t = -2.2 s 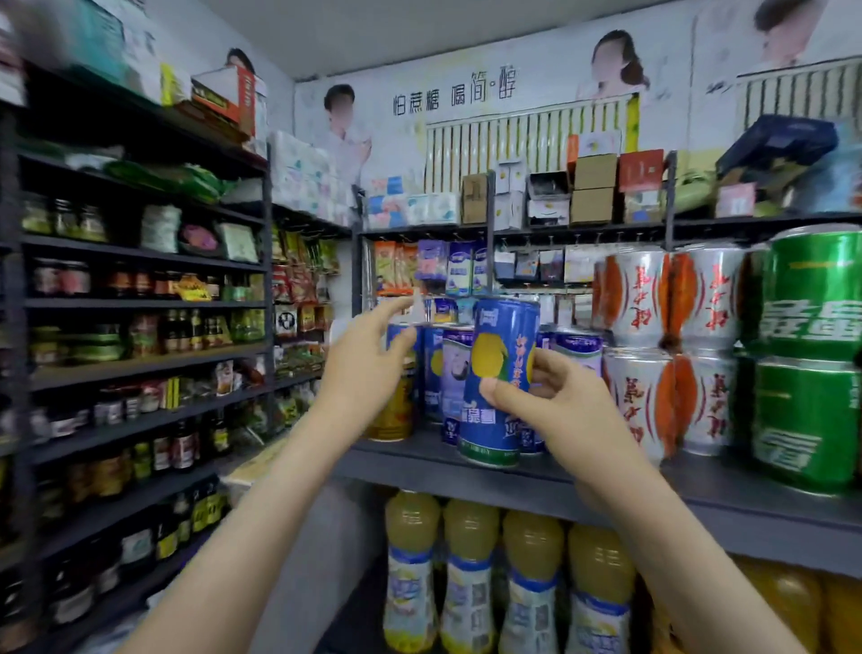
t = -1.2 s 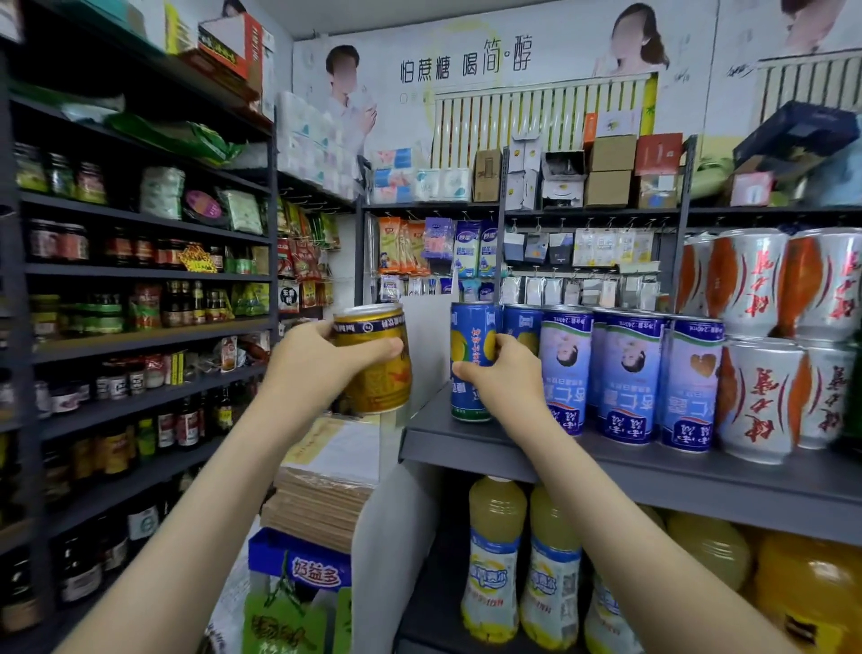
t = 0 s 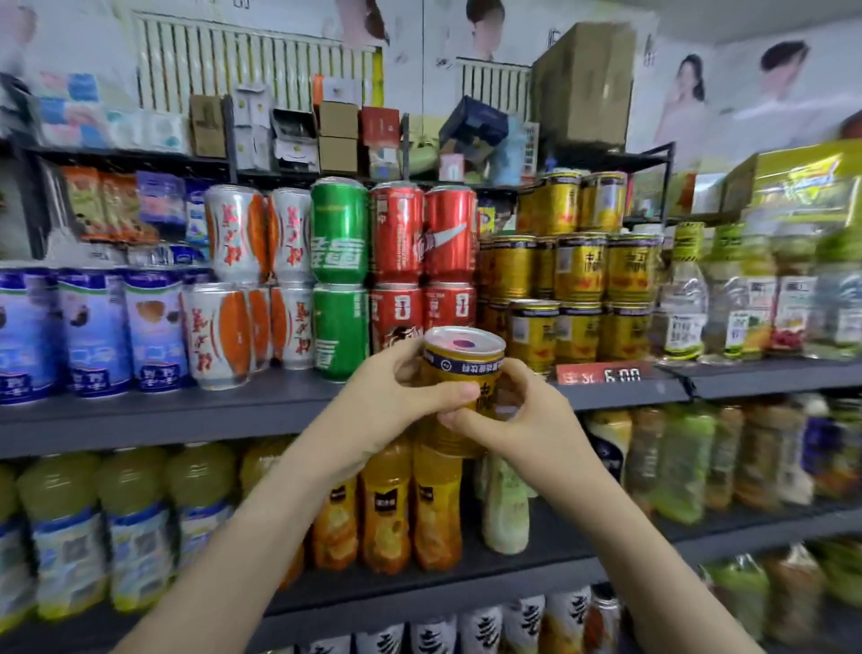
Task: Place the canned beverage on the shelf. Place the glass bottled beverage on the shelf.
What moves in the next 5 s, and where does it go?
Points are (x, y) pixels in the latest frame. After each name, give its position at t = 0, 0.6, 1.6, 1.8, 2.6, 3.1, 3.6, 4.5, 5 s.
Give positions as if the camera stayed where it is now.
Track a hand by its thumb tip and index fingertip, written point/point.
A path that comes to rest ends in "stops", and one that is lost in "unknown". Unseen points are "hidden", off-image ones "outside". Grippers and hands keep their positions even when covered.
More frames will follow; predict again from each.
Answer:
gold Red Bull can: (462, 382) (551, 279) (547, 268) (546, 267) (569, 268) stops
lemon honey water bottle with yellow striped cap: (683, 297) (683, 297) (683, 297) (683, 297) (688, 295) (789, 282) outside outside outside
citrus honey water bottle with green cap: hidden hidden hidden hidden (847, 295) (847, 295) (837, 290) (821, 283) outside
left hand: (477, 392)/(471, 344) (576, 317)/(536, 261) (571, 285)/(534, 263) (571, 287)/(515, 249) (715, 308)/(652, 283) (803, 307)/(765, 270) outside outside/(819, 261) outside
right hand: (440, 414)/(459, 366) (543, 293)/(567, 239) (613, 292)/(615, 266) (612, 297)/(616, 267) (804, 333)/(806, 310) (835, 319)/(809, 291) outside outside outside

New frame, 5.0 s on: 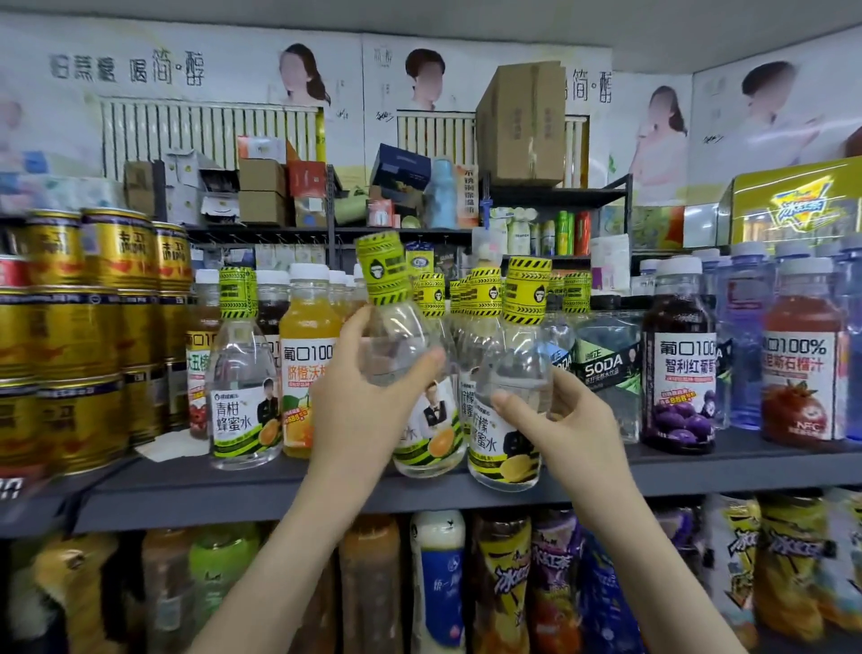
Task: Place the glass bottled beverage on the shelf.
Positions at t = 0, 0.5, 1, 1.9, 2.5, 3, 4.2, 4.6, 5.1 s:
lemon honey water bottle with yellow striped cap: (512, 378) (437, 370) (488, 359) stops
citrus honey water bottle with green cap: (408, 361) (292, 380) (122, 389) (498, 409) (730, 382) (635, 369) (551, 351) stops
soda bottle with blue and black label: (558, 348) (558, 348) (558, 348) (562, 362) (565, 372) (561, 351) (420, 445) (316, 458) (767, 471)
left hand: (453, 350)/(381, 300) (316, 363)/(297, 336) (130, 374)/(138, 341) (466, 338)/(476, 324) (585, 341)/(535, 321) (589, 326)/(533, 282) (429, 406)/(414, 366) (271, 388)/(293, 366) (648, 402)/(644, 374)
right hand: (487, 394)/(512, 365) (418, 375)/(467, 340) (394, 378)/(431, 344) (458, 435)/(491, 404) (717, 414)/(732, 356) (609, 392)/(630, 352) (418, 430)/(423, 391) (323, 445)/(328, 421) (746, 449)/(726, 434)

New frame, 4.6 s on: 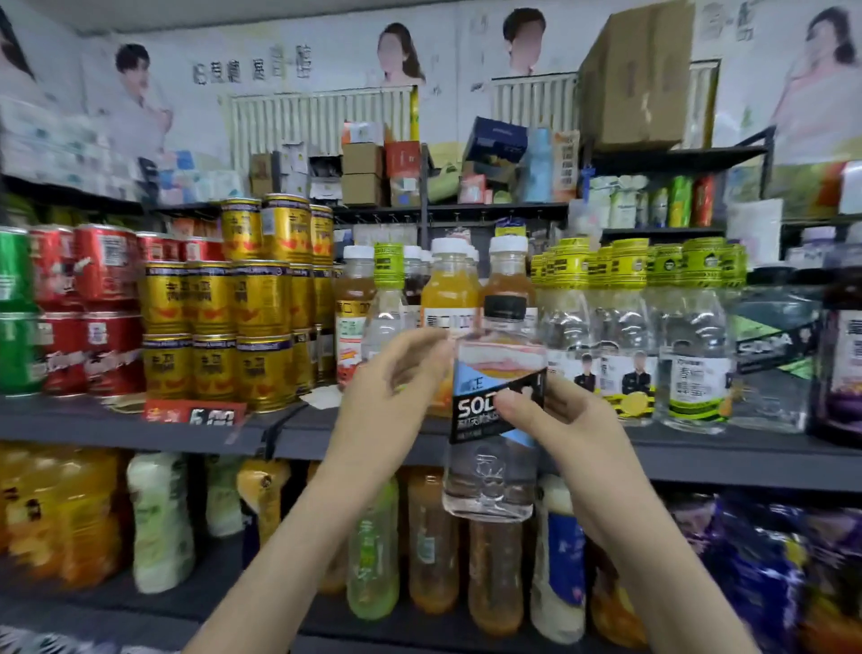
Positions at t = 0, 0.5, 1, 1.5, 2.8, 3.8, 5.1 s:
soda bottle with blue and black label: (494, 411) outside outside outside (812, 350) stops
soda bottle with green and black label: (770, 351) (770, 351) (770, 351) (770, 351) (770, 351) outside outside
purple grape juice bottle: (840, 344) (840, 344) outside outside (737, 349) (832, 371) (829, 365)
left hand: (458, 347)/(462, 330) (847, 384)/(841, 354) outside/(823, 320) outside/(852, 340) (815, 398)/(761, 356) outside/(852, 385) outside/(837, 383)
right hand: (500, 401)/(490, 381) outside outside outside (776, 273)/(806, 253) outside (853, 365)/(853, 321)

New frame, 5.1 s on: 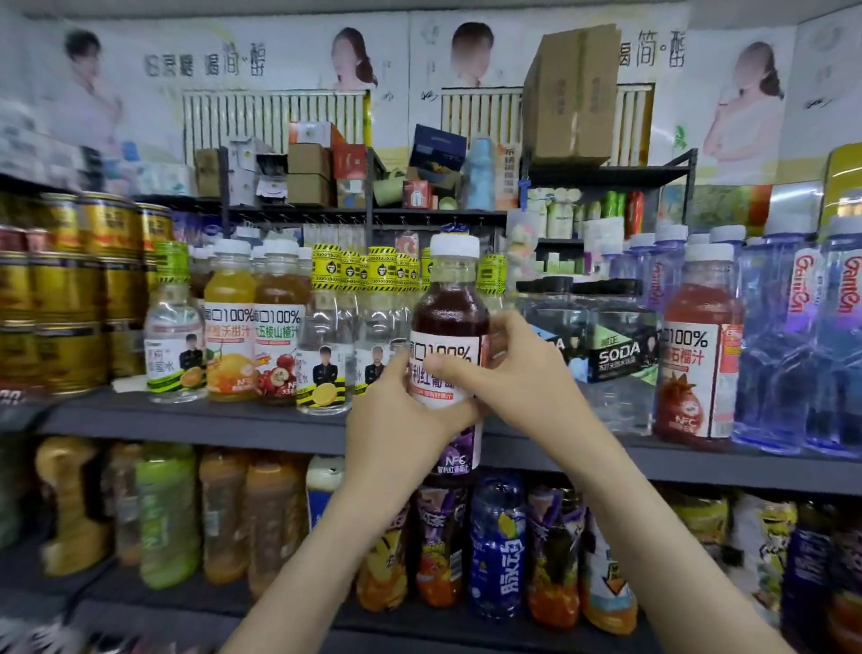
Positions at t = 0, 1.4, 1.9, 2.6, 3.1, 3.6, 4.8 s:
citrus honey water bottle with green cap: (493, 286) (493, 286) (493, 286) (493, 286) (493, 286) (493, 286) (437, 326)
citrus honey water bottle with green cap: (174, 326) hidden (167, 327) outside (37, 343) (214, 348) (486, 332)
purple grape juice bottle: (450, 357) (80, 332) (211, 333) (174, 321) stops
left hand: (489, 395)/(447, 372) (57, 369)/(60, 334) (177, 348)/(161, 320) (23, 343)/outside (53, 385)/(42, 354) (213, 423)/(221, 348) (452, 378)/(428, 327)
right hand: (424, 355)/(467, 321) (20, 352)/(93, 322) (149, 348)/(192, 327) (117, 324)/(196, 295) (81, 318)/(138, 299) (173, 374)/(228, 343) (472, 348)/(512, 313)

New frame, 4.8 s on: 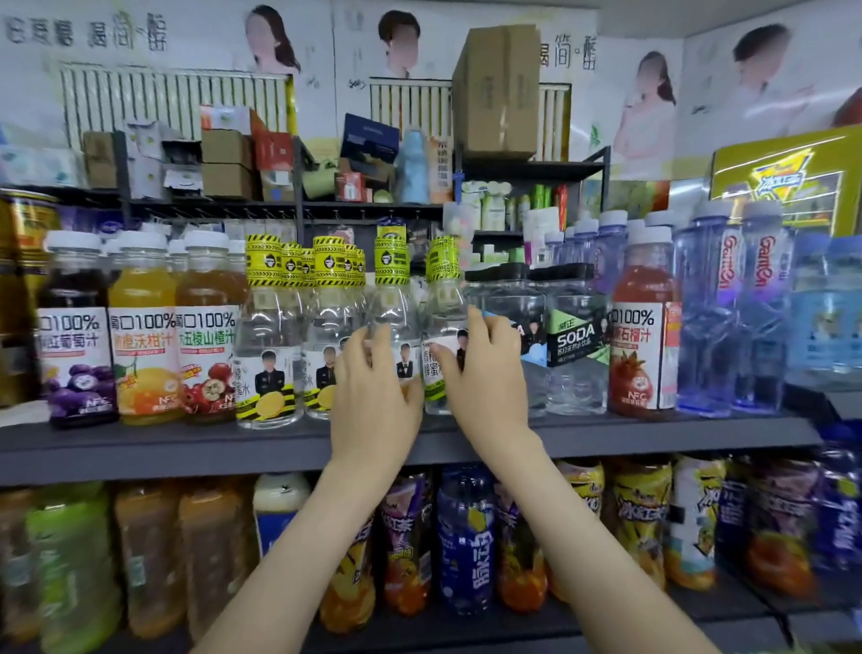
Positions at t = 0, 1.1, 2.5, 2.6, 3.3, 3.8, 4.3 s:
red pomegranate juice bottle: (645, 326) (645, 326) (673, 326) (669, 326) (190, 301) outside (17, 331)
left hand: (415, 375)/(386, 322) (442, 411)/(444, 332) (691, 378)/(653, 337) (712, 382)/(673, 337) (227, 375)/(185, 311) outside (42, 357)/outside
right hand: (434, 341)/(471, 303) (440, 385)/(480, 336) (655, 382)/(684, 373) (664, 401)/(683, 372) (133, 409)/(196, 330) (1, 394)/(52, 341) (48, 393)/(75, 355)

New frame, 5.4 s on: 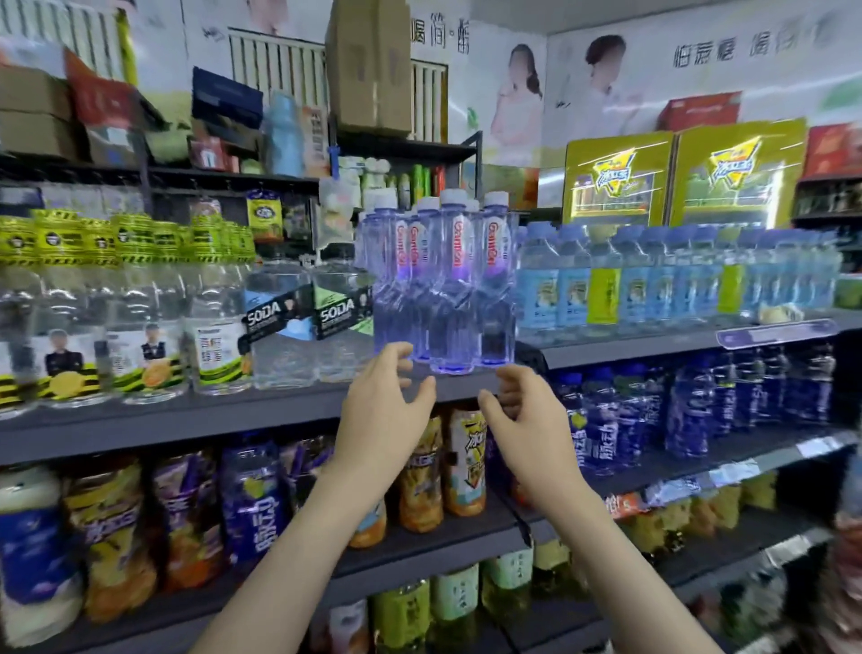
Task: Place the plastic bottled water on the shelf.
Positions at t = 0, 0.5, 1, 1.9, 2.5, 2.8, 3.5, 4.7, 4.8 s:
water bottle with blue label and cap: hidden hidden hidden (842, 273) outside outside (758, 362) (622, 273) (615, 278)
lemon soda water bottle with yellow label: (603, 283) (603, 283) (603, 283) (603, 283) (603, 283) (603, 283) (603, 283) (736, 293) (731, 299)
left hand: (433, 372)/(415, 340) (611, 353)/(596, 328) (833, 346)/(810, 329) (848, 298)/(828, 287) outside/(843, 287) outside/(852, 281) (790, 349)/(725, 329) (649, 272)/(603, 247) (644, 276)/(591, 238)
right hand: (480, 387)/(493, 363) (619, 347)/(624, 330) (860, 358)/(861, 347) (841, 295)/(852, 283) (854, 286)/outside outside (732, 307)/(701, 288) (730, 226)/(721, 231) (724, 234)/(716, 238)

